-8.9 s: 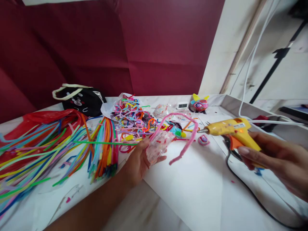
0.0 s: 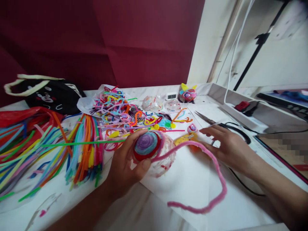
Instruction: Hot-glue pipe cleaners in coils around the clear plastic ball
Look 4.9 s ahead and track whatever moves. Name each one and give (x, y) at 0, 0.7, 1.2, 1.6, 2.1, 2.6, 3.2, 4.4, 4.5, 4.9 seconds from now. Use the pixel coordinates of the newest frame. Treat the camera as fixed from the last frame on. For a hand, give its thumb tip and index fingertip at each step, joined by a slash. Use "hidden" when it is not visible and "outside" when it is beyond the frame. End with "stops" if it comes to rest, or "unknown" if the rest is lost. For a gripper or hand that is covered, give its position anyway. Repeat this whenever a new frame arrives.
clear plastic ball with colorful coils: (154, 153) (154, 154) (157, 156) (159, 157) (161, 158) (163, 161) (163, 161) (165, 160) (165, 161) (165, 163)
pink pipe cleaner: (218, 168) (235, 171) (228, 163) (223, 159) (211, 154) (200, 156) (192, 154) (187, 155) stops
yellow hot glue gun: (195, 139) (190, 151) (190, 151) (190, 151) hidden hidden hidden hidden hidden hidden
left hand: (149, 157)/(148, 133) (152, 160)/(149, 135) (153, 162)/(151, 137) (157, 164)/(154, 138) (160, 167)/(159, 142) (162, 171)/(163, 145) (161, 170)/(165, 147) (162, 170)/(178, 156) stops
right hand: (198, 143)/(196, 136) (182, 147)/(180, 151) (174, 145)/(175, 142) (173, 144)/(172, 142) (173, 150)/(174, 148) (180, 150)/(174, 152) (176, 147)/(172, 146) (174, 146)/(172, 142) stops

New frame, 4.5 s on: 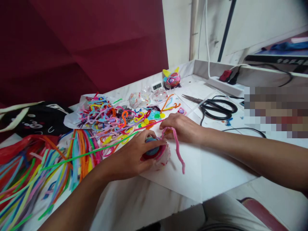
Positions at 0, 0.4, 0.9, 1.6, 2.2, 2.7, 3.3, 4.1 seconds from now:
pink pipe cleaner: (177, 141) (178, 141) (183, 132) (164, 117) (152, 123) (160, 139) (160, 138) (163, 143)
yellow hot glue gun: hidden hidden hidden (171, 129) (180, 128) (180, 128) (177, 127) (182, 125)
left hand: (153, 160)/(168, 145) (154, 160)/(167, 146) (153, 161)/(167, 147) (154, 161)/(167, 147) (154, 161)/(167, 146) (154, 162)/(167, 149) (153, 164)/(166, 148) (149, 167)/(167, 149)
right hand: (164, 135)/(161, 132) (164, 136)/(161, 131) (164, 129)/(162, 125) (169, 129)/(169, 127) (174, 159)/(165, 156) (177, 160)/(169, 160) (189, 137)/(178, 134) (191, 122)/(184, 118)

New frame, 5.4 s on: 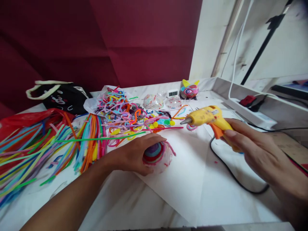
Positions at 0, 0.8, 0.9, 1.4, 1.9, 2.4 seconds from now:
clear plastic ball with colorful coils: (157, 156) (155, 149) (155, 149) (157, 152) stops
pink pipe cleaner: (168, 145) (160, 130) (160, 131) (162, 133) stops
yellow hot glue gun: (211, 120) (205, 139) (204, 140) (202, 138) (202, 139) (204, 142)
left hand: (150, 170)/(166, 141) (154, 169)/(155, 126) (154, 169)/(155, 127) (154, 171)/(158, 128) stops
right hand: (224, 131)/(213, 126) (203, 152)/(206, 147) (201, 152)/(204, 147) (199, 152)/(202, 145) (200, 152)/(201, 141) (204, 156)/(204, 145)

